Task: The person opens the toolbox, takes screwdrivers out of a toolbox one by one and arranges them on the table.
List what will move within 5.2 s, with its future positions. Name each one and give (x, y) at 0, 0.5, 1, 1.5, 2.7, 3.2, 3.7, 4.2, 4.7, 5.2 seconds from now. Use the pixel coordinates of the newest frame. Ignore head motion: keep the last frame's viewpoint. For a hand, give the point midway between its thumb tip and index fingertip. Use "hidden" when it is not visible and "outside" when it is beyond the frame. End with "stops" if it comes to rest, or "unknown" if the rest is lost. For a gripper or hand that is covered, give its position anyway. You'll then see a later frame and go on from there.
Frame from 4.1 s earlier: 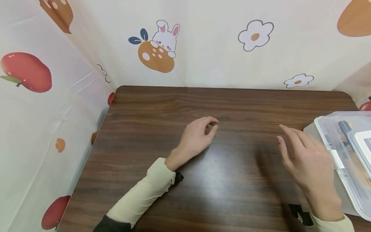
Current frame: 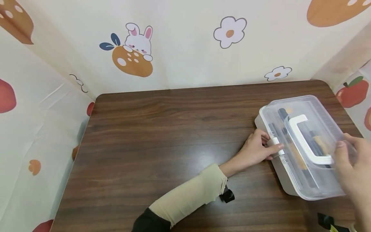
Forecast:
white plastic toolbox with clear lid: (303, 146) (285, 144) (265, 138) (250, 131) (235, 124) stops
left hand: (278, 145) (258, 142) (239, 136) (224, 130) (210, 121) (210, 122) (212, 123) (212, 125) (212, 123) (207, 123)
right hand: (351, 140) (324, 139) (299, 136) (279, 128) (261, 120) stops

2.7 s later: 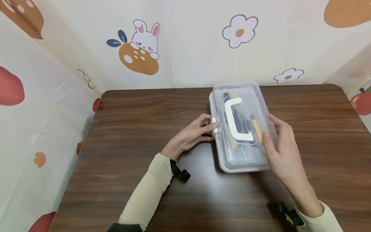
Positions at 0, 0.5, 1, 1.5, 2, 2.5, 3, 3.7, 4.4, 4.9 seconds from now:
left hand: (216, 123) (215, 124) (217, 125) (217, 126) (217, 125) (212, 125) (202, 131) (207, 135) (213, 132) (215, 131)
right hand: (270, 124) (269, 124) (270, 124) (270, 124) (270, 124) (270, 124) (270, 124) (270, 124) (269, 125) (246, 136)

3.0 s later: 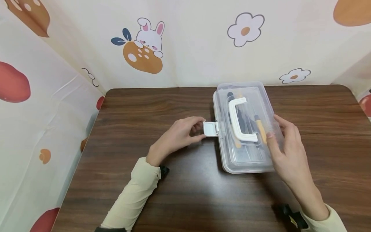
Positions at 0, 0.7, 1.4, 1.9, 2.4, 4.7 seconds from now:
white plastic toolbox with clear lid: (245, 128) (245, 128) (246, 128) (246, 128) (247, 130) (274, 129)
left hand: (205, 131) (210, 135) (216, 132) stops
right hand: (275, 125) (276, 125) (275, 126) (250, 137) (229, 150) unknown

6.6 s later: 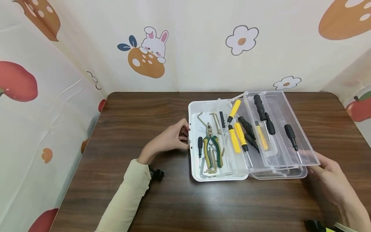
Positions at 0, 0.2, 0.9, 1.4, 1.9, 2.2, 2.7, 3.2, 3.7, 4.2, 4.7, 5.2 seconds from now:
white plastic toolbox with clear lid: (246, 139) (242, 140) (238, 141) stops
left hand: (190, 140) (186, 141) (182, 142) (182, 142) (182, 142) (182, 142) (182, 142) (182, 140) (184, 131) (221, 130) (270, 136) (290, 142)

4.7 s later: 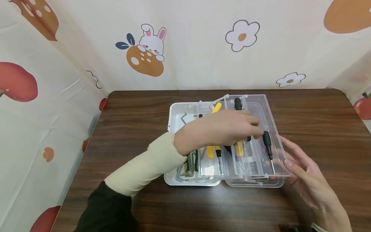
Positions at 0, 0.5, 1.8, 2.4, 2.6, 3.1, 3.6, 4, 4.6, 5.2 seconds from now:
black-handled screwdriver: (268, 149) (268, 149) (257, 140) (222, 137) (207, 133) (164, 122) (145, 126) (146, 135) (146, 137) (148, 134)
left hand: (252, 139) (273, 147) (261, 135) (216, 131) (201, 130) (158, 122) (141, 128) (141, 136) (141, 138) (149, 131)

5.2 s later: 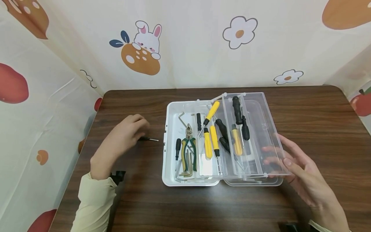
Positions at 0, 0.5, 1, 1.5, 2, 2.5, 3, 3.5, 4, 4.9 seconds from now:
yellow-handled screwdriver: (208, 142) (208, 142) (208, 142) (208, 142) (216, 148) (219, 151) (219, 152) (208, 143) (172, 124) (148, 126)
left hand: (145, 131) (181, 137) (208, 147) (211, 152) (216, 155) (217, 157) (219, 165) (212, 154) (175, 133) (150, 128)

